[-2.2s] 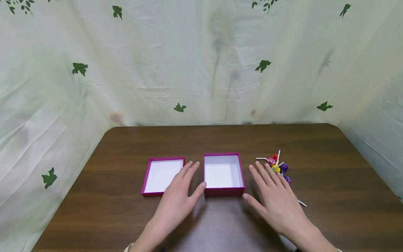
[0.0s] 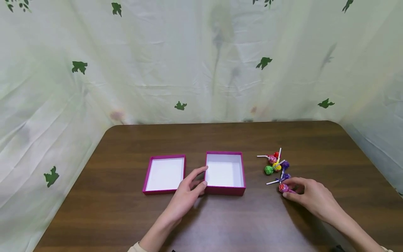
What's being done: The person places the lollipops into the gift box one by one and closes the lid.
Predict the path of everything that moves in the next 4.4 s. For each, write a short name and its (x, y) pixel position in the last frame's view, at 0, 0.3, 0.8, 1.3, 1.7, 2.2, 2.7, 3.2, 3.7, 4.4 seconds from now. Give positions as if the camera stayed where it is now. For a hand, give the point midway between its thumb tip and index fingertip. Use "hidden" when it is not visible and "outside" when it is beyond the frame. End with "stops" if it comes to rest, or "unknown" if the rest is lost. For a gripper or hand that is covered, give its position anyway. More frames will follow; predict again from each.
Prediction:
pink lollipop: (284, 188) (283, 188) (281, 185) (267, 178) (256, 174) (244, 167) (229, 161) (217, 161) (211, 164) (211, 166)
right hand: (275, 190) (274, 189) (272, 186) (260, 180) (249, 176) (238, 170) (222, 163) (209, 162) (204, 166) (206, 165)

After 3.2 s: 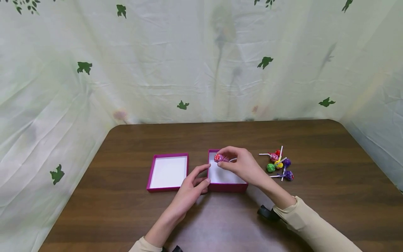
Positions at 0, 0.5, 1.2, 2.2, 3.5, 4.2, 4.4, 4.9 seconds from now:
right hand: (211, 160) (207, 164) (208, 163) (210, 166) (260, 169) (263, 169) (259, 170) (256, 171)

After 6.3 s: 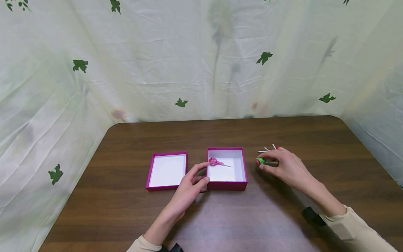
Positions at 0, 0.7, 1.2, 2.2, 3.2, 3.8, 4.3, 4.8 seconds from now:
green lollipop: (260, 162) (254, 158) (241, 154) (215, 162) (212, 167) stops
right hand: (253, 163) (247, 160) (234, 158) (210, 165) (209, 168) (209, 167) (209, 166) (211, 164)

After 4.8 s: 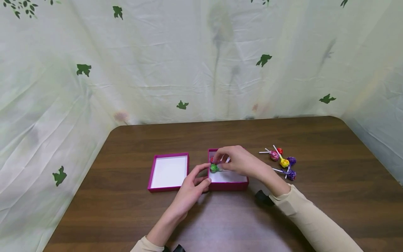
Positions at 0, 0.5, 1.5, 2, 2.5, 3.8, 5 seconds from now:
yellow lollipop: (285, 163) (285, 163) (285, 163) (279, 162) (280, 166) (273, 164) (264, 160)
right hand: (212, 165) (230, 163) (267, 161) (264, 163) (268, 165) (267, 166) (259, 163)

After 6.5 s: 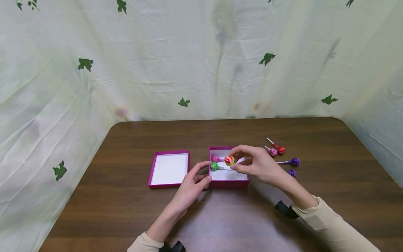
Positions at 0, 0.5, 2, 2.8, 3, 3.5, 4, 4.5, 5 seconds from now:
yellow lollipop: (230, 160) (220, 168) (215, 172) stops
right hand: (224, 163) (215, 169) (212, 168) (241, 158) (253, 161) (269, 172) (275, 174) (282, 178) (278, 179)

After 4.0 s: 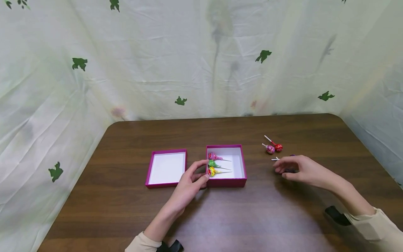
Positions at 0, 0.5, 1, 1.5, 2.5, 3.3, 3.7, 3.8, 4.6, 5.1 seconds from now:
purple lollipop: hidden (284, 175) (283, 174) (283, 173) (275, 167) (258, 158) (252, 154) (249, 154) (222, 164) (217, 169)
right hand: (272, 172) (279, 175) (275, 177) (277, 175) (267, 168) (252, 161) (246, 157) (244, 157) (216, 167) (212, 171)

